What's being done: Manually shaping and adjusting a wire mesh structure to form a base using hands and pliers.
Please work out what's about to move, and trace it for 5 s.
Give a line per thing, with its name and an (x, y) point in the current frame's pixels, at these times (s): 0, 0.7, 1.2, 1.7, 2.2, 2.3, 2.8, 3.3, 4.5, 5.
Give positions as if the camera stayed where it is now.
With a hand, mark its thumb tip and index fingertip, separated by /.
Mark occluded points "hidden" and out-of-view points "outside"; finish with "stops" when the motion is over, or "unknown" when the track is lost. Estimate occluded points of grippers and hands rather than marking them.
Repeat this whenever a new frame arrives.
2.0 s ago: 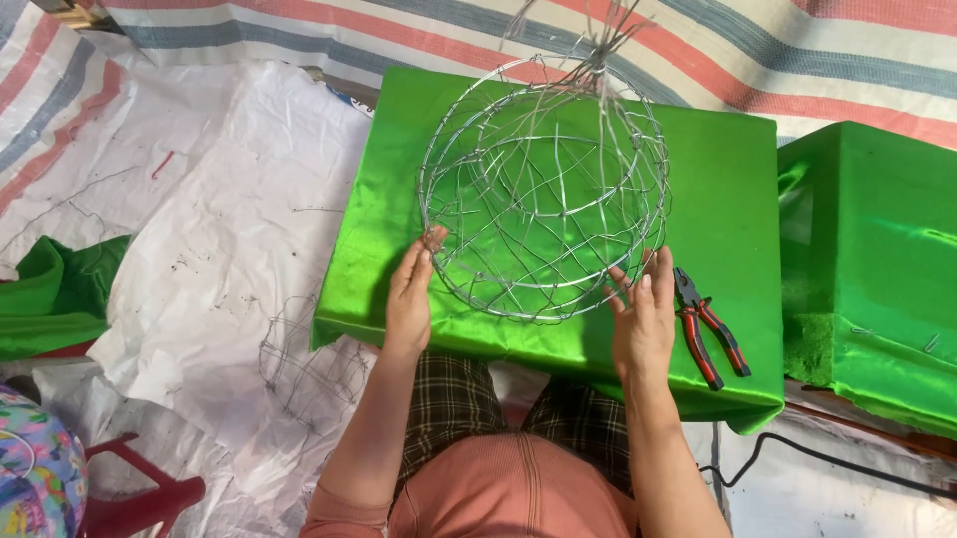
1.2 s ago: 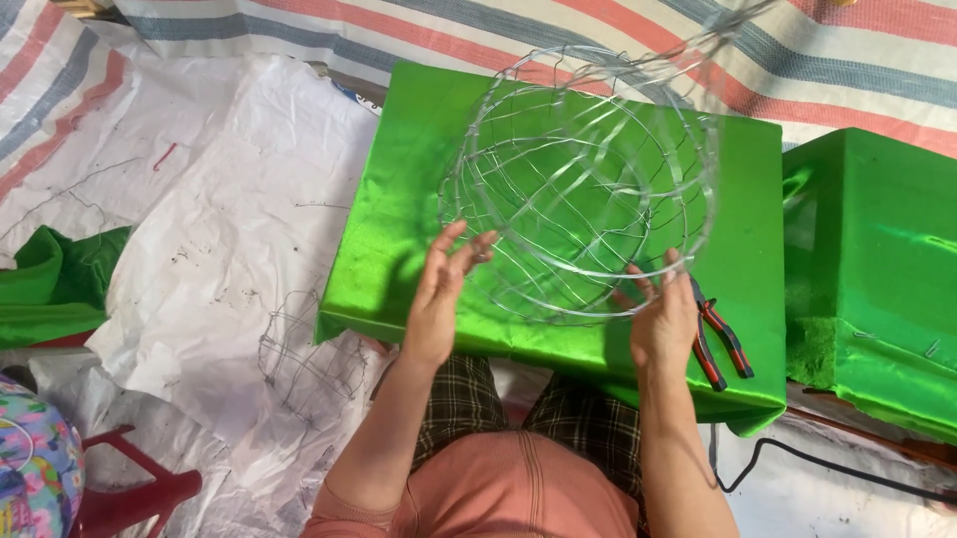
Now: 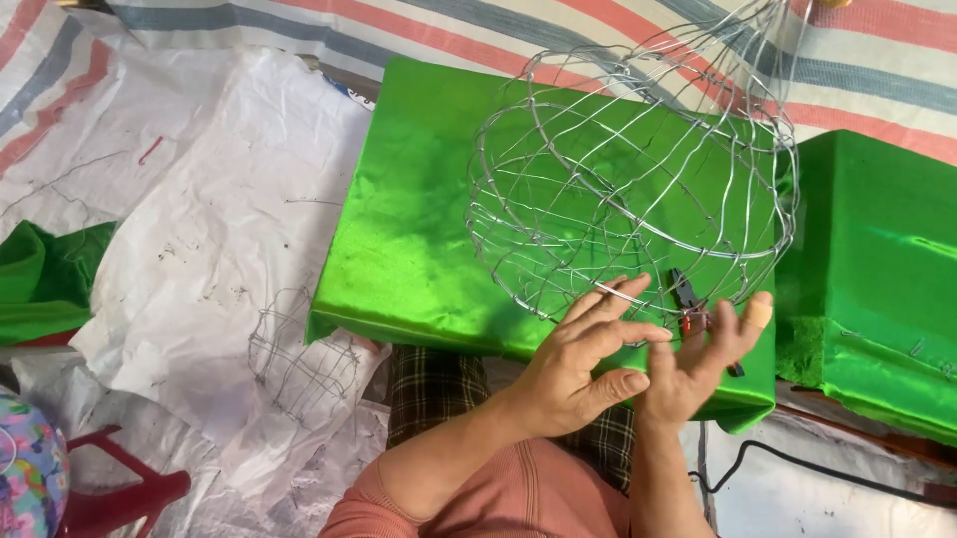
wire mesh basket frame: (636, 176) (624, 181) (641, 181) (636, 177) (631, 188) (628, 194) (608, 234) (611, 235) (611, 222) (611, 217)
left hand: (649, 384)/(665, 333) (537, 319)/(538, 304) (571, 323)/(567, 316) (576, 325)/(571, 319) (565, 327)/(562, 323) (560, 335)/(556, 333) (536, 368)/(537, 363) (515, 384)/(519, 367) (508, 364)/(515, 353) (511, 360)/(497, 322)
right hand: (670, 329)/(729, 302) (668, 289)/(692, 271) (583, 333)/(633, 308) (616, 322)/(627, 310) (641, 377)/(648, 369) (625, 388)/(626, 379) (572, 398)/(574, 377) (641, 404)/(646, 393) (635, 369)/(621, 366) (548, 391)/(547, 371)

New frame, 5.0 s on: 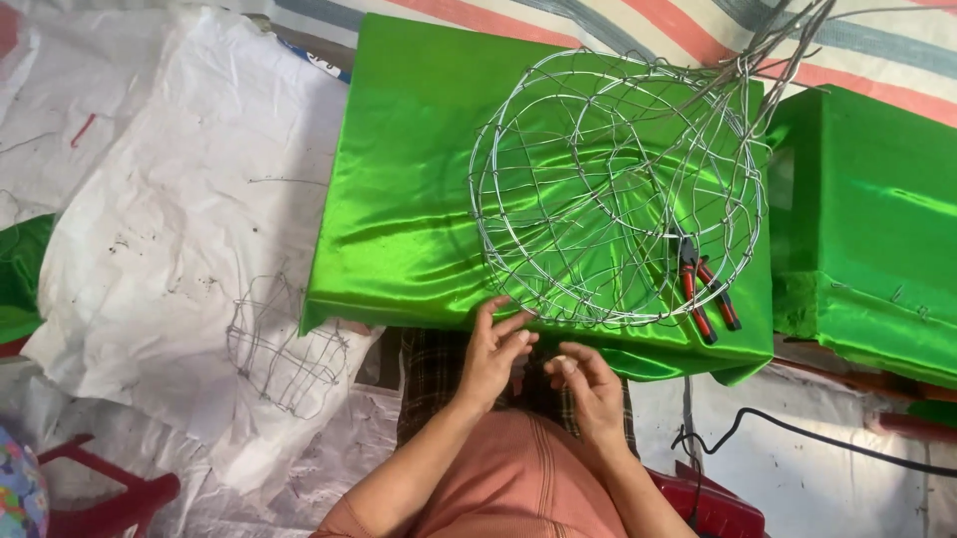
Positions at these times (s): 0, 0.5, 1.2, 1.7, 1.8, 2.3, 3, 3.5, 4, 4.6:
wire mesh basket frame: (621, 182) (619, 187) (622, 193) (626, 189) (625, 186) (702, 200) (654, 166) (623, 144) (610, 137) (619, 134)
left hand: (525, 335)/(506, 297) (529, 328)/(529, 299) (529, 326)/(527, 272) (502, 322)/(508, 293) (493, 313)/(497, 287) (515, 276)/(520, 256) (494, 34)/(512, 15) (448, 35)/(498, 23) (471, 62)/(495, 48) (465, 63)/(486, 50)
right hand: (564, 362)/(561, 343) (566, 352)/(570, 317) (549, 345)/(551, 314) (584, 324)/(537, 318) (595, 320)/(538, 308) (668, 323)/(629, 347) (770, 282)/(761, 269) (779, 196)/(747, 158) (751, 157)/(720, 135) (771, 167)/(743, 137)

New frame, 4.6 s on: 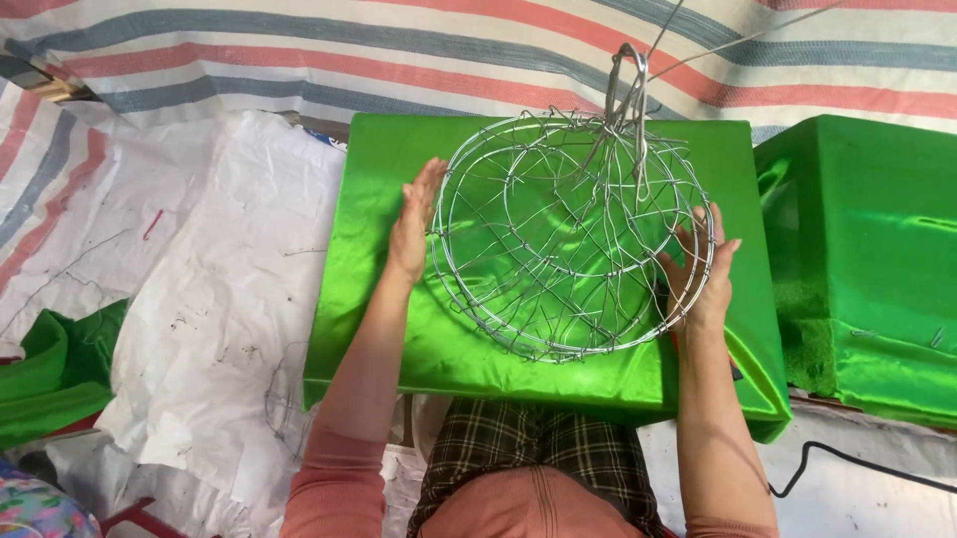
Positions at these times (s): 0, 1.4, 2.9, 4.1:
wire mesh basket frame: (573, 224) (579, 191) (596, 184) (601, 197)
left hand: (407, 184)/(436, 160) (418, 222)/(406, 204) (462, 232)/(464, 254) (489, 283)/(458, 254)
right hand: (740, 243)/(713, 207) (732, 233)/(724, 202) (745, 219)/(700, 214) (715, 334)/(712, 311)

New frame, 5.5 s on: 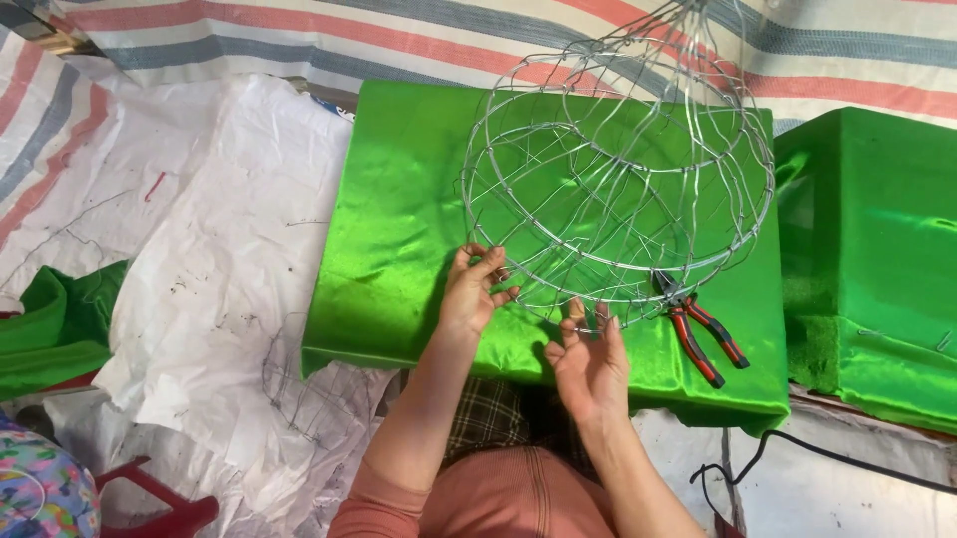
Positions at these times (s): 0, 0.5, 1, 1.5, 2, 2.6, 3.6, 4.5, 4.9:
wire mesh basket frame: (619, 176) (616, 188) (616, 191) (614, 191) (618, 189) (629, 187) (622, 187) (639, 167) (622, 160)
left hand: (499, 247)/(482, 249) (483, 283)/(474, 260) (490, 286)/(482, 260) (493, 276)/(497, 268) (481, 274)/(481, 264) (478, 266)/(481, 263) (494, 260)/(489, 244) (503, 278)/(495, 267) (512, 275)/(506, 256)
right hand: (614, 317)/(601, 308) (617, 322)/(596, 318) (619, 327)/(597, 316) (619, 326)/(597, 316) (614, 325)/(592, 316) (630, 326)/(608, 320) (625, 324)/(604, 321) (666, 308)/(639, 308) (650, 311)/(625, 310)

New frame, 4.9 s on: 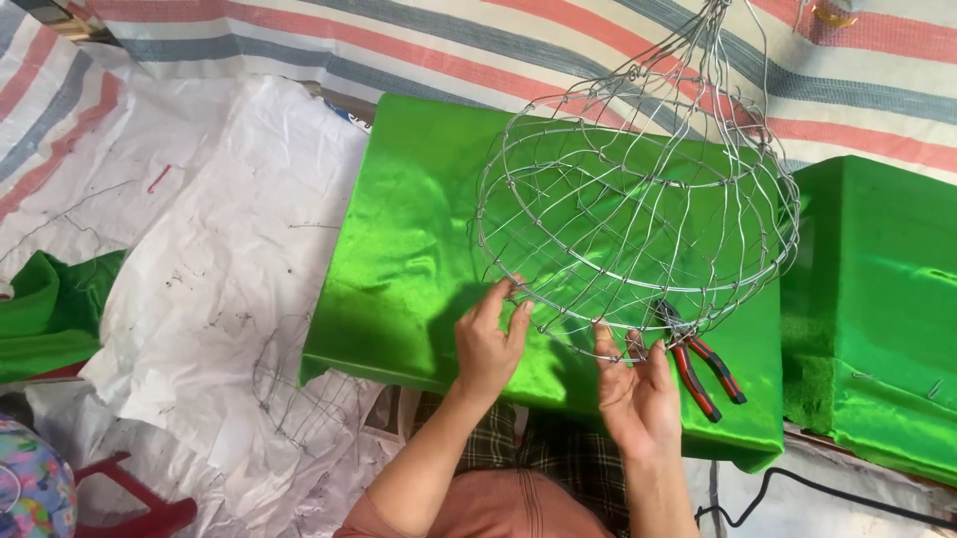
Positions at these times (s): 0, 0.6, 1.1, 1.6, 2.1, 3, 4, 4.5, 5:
wire mesh basket frame: (639, 194) (631, 205) (633, 227) (625, 224) (626, 221) (629, 226) (629, 221) (628, 211) (637, 196)
left hand: (524, 300)/(518, 280) (508, 290)/(513, 280) (511, 312)/(514, 296) (528, 327)/(519, 302) (545, 331)/(529, 312) (511, 327)/(507, 306) (520, 331)/(530, 306) (518, 322)/(539, 308) (525, 319)/(541, 294)
right hand: (655, 343)/(632, 340) (627, 349)/(604, 344) (572, 413)/(582, 404) (524, 312)/(533, 307) (522, 304)/(554, 323) (557, 381)/(559, 378) (556, 342)/(559, 333) (572, 328)/(563, 329) (587, 312)/(581, 322)

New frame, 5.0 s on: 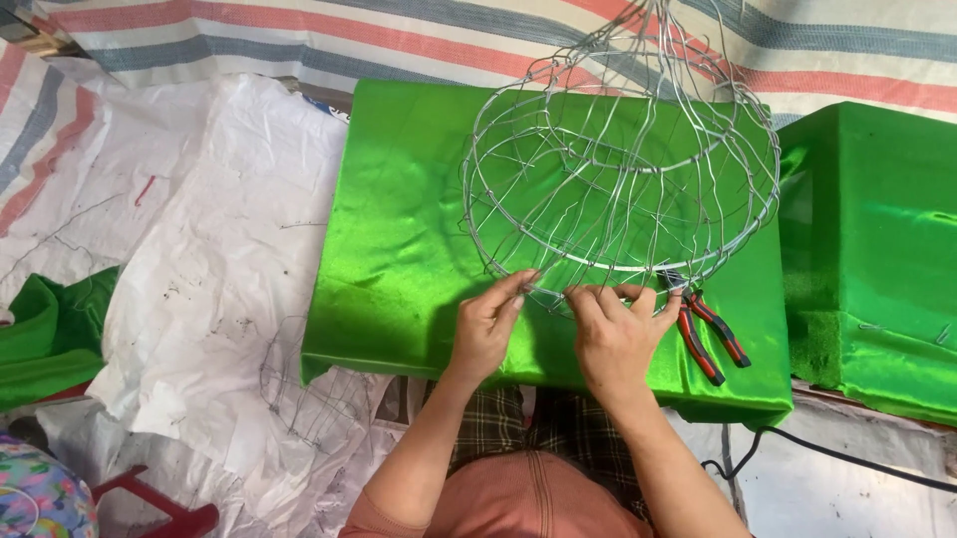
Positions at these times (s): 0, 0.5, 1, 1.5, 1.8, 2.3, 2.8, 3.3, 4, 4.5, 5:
wire mesh basket frame: (621, 164) (618, 152) (611, 116) (643, 104) (649, 101) (648, 99) (667, 73) (659, 71) (633, 112) (609, 156) (616, 151)
left hand: (517, 301)/(532, 275) (525, 308)/(513, 270) (542, 264)/(461, 217) (566, 230)/(498, 176) (577, 229)/(511, 175) (574, 227)/(524, 175) (542, 228)/(521, 188) (539, 209)/(504, 169) (484, 163)/(446, 128) (509, 206)/(486, 142) (490, 199)/(483, 173)
right hand: (579, 288)/(574, 299) (568, 276)/(566, 283) (585, 256)/(576, 246) (682, 267)/(704, 244) (647, 265)/(668, 242) (627, 258)/(683, 227) (688, 206)/(695, 193) (689, 209)/(695, 200) (679, 273)/(665, 278) (790, 176)/(778, 158) (797, 182)/(784, 160)

